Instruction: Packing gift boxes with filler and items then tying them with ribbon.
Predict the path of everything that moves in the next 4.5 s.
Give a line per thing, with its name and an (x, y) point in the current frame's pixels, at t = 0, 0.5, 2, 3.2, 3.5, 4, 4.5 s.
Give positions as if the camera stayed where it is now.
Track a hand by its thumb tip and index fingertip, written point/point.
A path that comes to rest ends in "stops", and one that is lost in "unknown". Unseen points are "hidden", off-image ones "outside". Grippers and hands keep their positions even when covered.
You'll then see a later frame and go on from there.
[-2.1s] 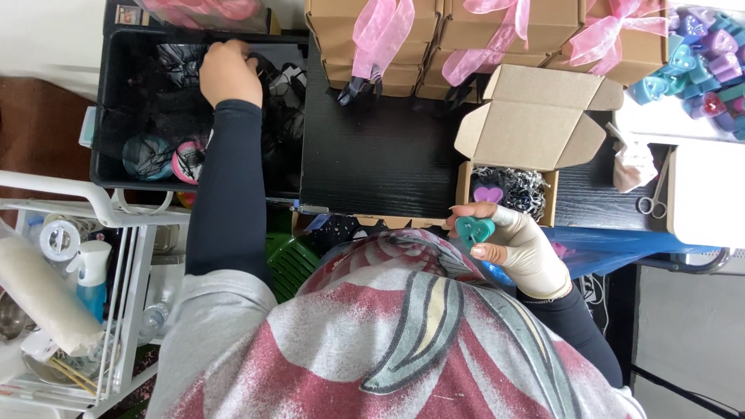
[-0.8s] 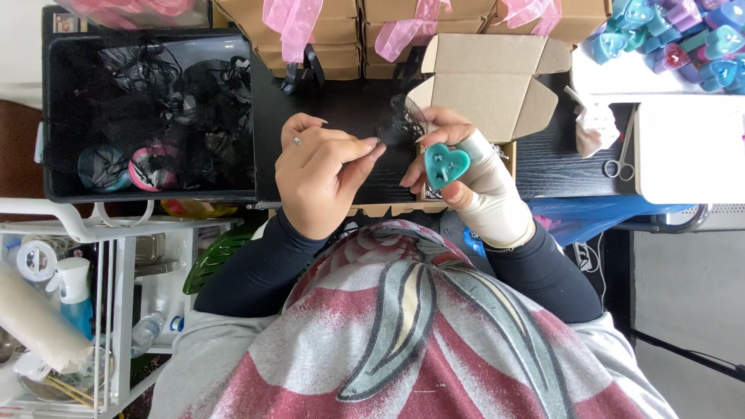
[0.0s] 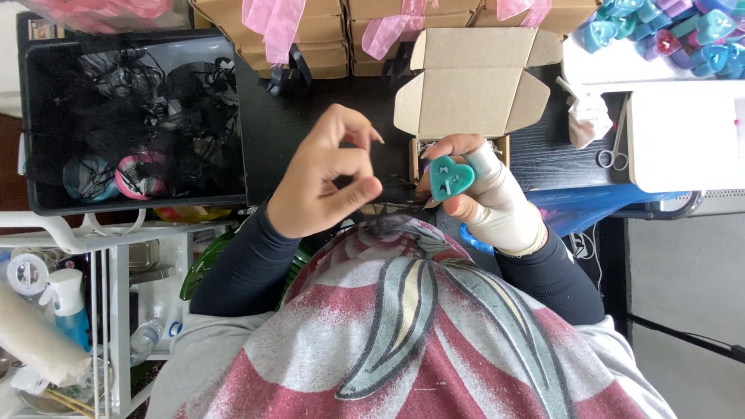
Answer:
teal heart candle: (449, 177) (436, 211) hidden (381, 210) (383, 193) (400, 184) (463, 167)
black organza pouch: (396, 209) (390, 197) (376, 185) (392, 202) (399, 184) (401, 184) (458, 165)
left hand: (387, 203)/(365, 195) (411, 250)/(383, 125) (392, 204)/(373, 114) (401, 227)/(381, 128) (399, 206)/(378, 121) (393, 183)/(379, 128) (442, 210)/(423, 140)
right hand: (449, 212)/(436, 158) (425, 253)/(420, 194) (391, 206)/(390, 190) (491, 138)/(483, 109) (465, 143)/(486, 122) (387, 205)/(398, 156) (458, 180)/(476, 146)

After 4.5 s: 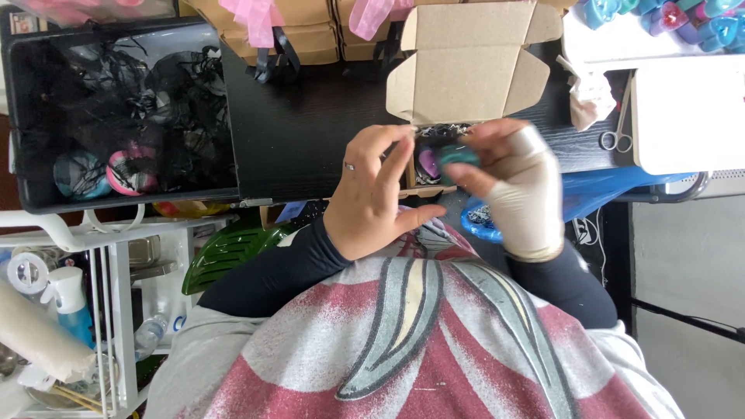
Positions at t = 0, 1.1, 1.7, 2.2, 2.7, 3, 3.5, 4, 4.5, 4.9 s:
teal heart candle: (458, 159) (476, 161) (455, 175) (454, 167) (452, 164) (448, 157) (448, 152) (450, 158) (459, 174) (452, 178)
black organza pouch: (452, 157) (474, 158) (455, 171) (454, 164) (451, 160) (449, 155) (448, 150) (452, 155) (462, 171) (456, 177)
cardboard gift box: (459, 144) (459, 144) (449, 151) (447, 149) (444, 146) (445, 146) (442, 144) (439, 147) (447, 164) (442, 179)
left hand: (438, 204)/(412, 134) (439, 191)/(442, 150) (418, 181)/(430, 151) (418, 181)/(428, 143) (418, 179)/(427, 141) (418, 180)/(427, 141) (416, 171)/(425, 139) (403, 171)/(362, 103) (430, 213)/(339, 115) (421, 221)/(403, 136)
right hand: (453, 172)/(471, 137) (471, 178)/(475, 137) (487, 155)/(463, 132) (454, 187)/(444, 148) (462, 181)/(447, 145) (465, 160)/(458, 139) (466, 158)/(459, 143) (512, 142)/(544, 106) (492, 188)/(522, 127) (457, 225)/(496, 159)

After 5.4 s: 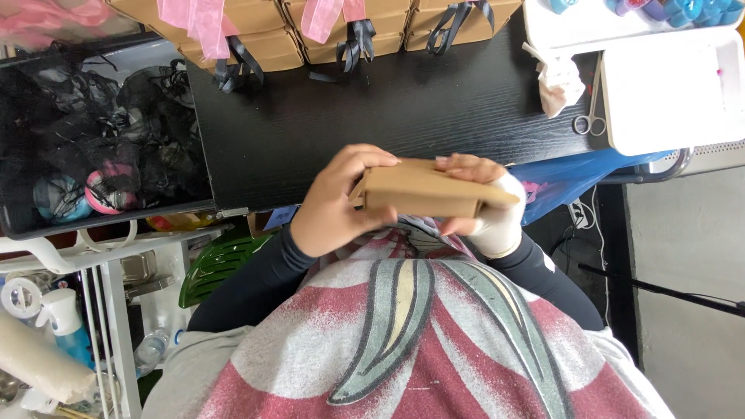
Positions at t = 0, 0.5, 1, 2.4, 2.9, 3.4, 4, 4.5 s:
cardboard gift box: (426, 190) (425, 175) (418, 194) (486, 157) (498, 158) (502, 154) (488, 152) (492, 156)
pink organza ribbon: hidden hidden hidden hidden hidden hidden (543, 194) (568, 210)
left hand: (399, 213)/(389, 160) (404, 210)/(365, 129) (390, 207)/(379, 158) (449, 206)/(439, 112) (458, 205)/(443, 109) (456, 203)/(437, 105) (449, 198)/(424, 105) (449, 210)/(450, 176)
right hand: (442, 239)/(457, 178) (451, 199)/(504, 113) (449, 218)/(471, 160) (515, 186)/(519, 184) (519, 189)/(515, 188) (520, 188)/(521, 184) (548, 200)/(556, 188) (561, 224)/(569, 219)

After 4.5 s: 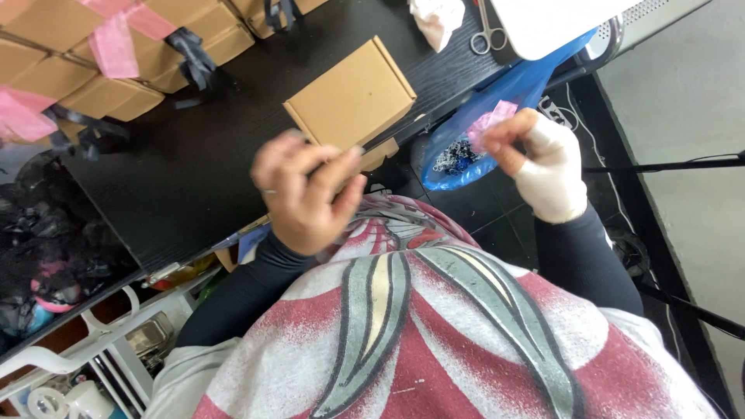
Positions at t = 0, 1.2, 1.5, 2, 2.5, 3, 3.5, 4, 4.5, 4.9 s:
cardboard gift box: (350, 99) (350, 99) (350, 99) (350, 99) (342, 97) (295, 149) (341, 178) (305, 203) (321, 183) (315, 158)
pink organza ribbon: (489, 130) (361, 211) (365, 198) (266, 194) (276, 186) (294, 216) (313, 249) (278, 255) (378, 149) (392, 116)
left hand: (362, 174)/(340, 139) (326, 224)/(329, 212) (303, 241)/(306, 244) (258, 196)/(274, 203) (278, 181)/(274, 176) (304, 166)/(311, 156) (307, 186)/(327, 155) (266, 196)/(297, 159) (295, 178)/(300, 148) (292, 150)/(276, 135)
right hand: (488, 147)/(493, 139) (401, 203)/(393, 190) (433, 169)/(435, 167) (416, 140)/(398, 95) (380, 153)/(353, 55) (334, 218)/(311, 91) (384, 116)/(317, 116) (353, 186)/(336, 184) (391, 137)/(398, 141) (441, 81)/(451, 93)

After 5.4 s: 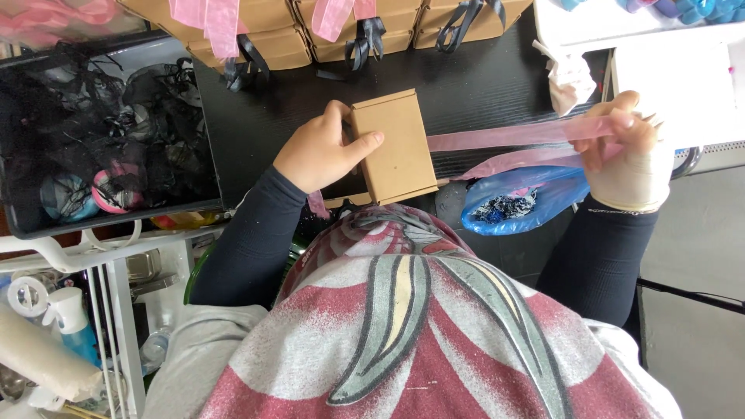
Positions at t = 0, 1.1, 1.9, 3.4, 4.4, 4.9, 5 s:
cardboard gift box: (395, 147) (422, 176) (396, 146) (390, 154) (393, 139) stops
pink organza ribbon: (512, 136) (462, 168) (469, 137) (489, 143) (458, 199) (441, 197) (456, 186)
left hand: (379, 138)/(346, 122) (449, 124)/(468, 74) (442, 203)/(430, 84) (417, 213)/(439, 149) (446, 188)/(452, 122) (441, 178)/(451, 119) (441, 178)/(447, 120)
right hand: (617, 119)/(608, 148) (498, 158)/(514, 157) (508, 122)/(492, 122) (544, 145)/(556, 125) (461, 163)/(426, 162) (418, 180)/(393, 129) (449, 166)/(417, 128)

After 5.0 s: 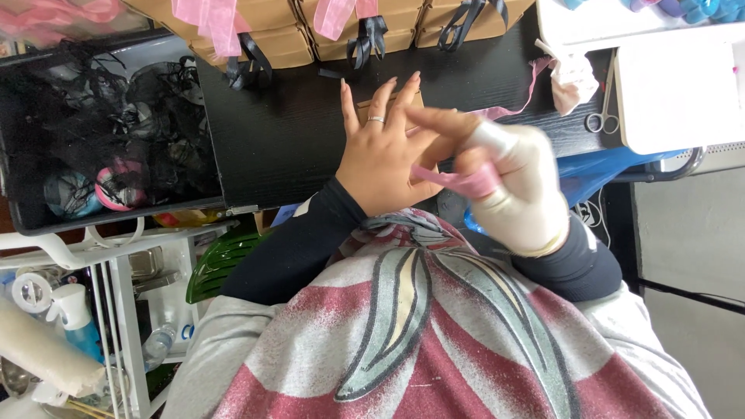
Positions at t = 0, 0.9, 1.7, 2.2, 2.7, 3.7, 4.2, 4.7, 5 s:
cardboard gift box: (393, 134) (397, 126) (416, 148) (435, 161) (444, 168) (476, 182) (505, 177) (529, 169) (490, 179)
pink organza ribbon: (461, 182) (405, 179) (415, 171) (425, 161) (437, 170) (476, 184) (497, 181) (526, 173) (495, 179)
left hand: (445, 175)/(450, 116) (446, 154)/(450, 108) (426, 145)/(413, 85) (405, 161)/(407, 116) (408, 163)/(420, 113) (379, 174)/(403, 141) (349, 211)/(383, 204) (403, 193)/(414, 183) (406, 192)/(424, 189)
right hand: (455, 160)/(422, 124) (356, 174)/(309, 155) (420, 125)/(422, 82) (442, 142)/(451, 127) (462, 192)/(473, 196) (527, 182)/(531, 195) (565, 166)/(557, 171) (595, 158)/(587, 167) (557, 165)/(543, 172)

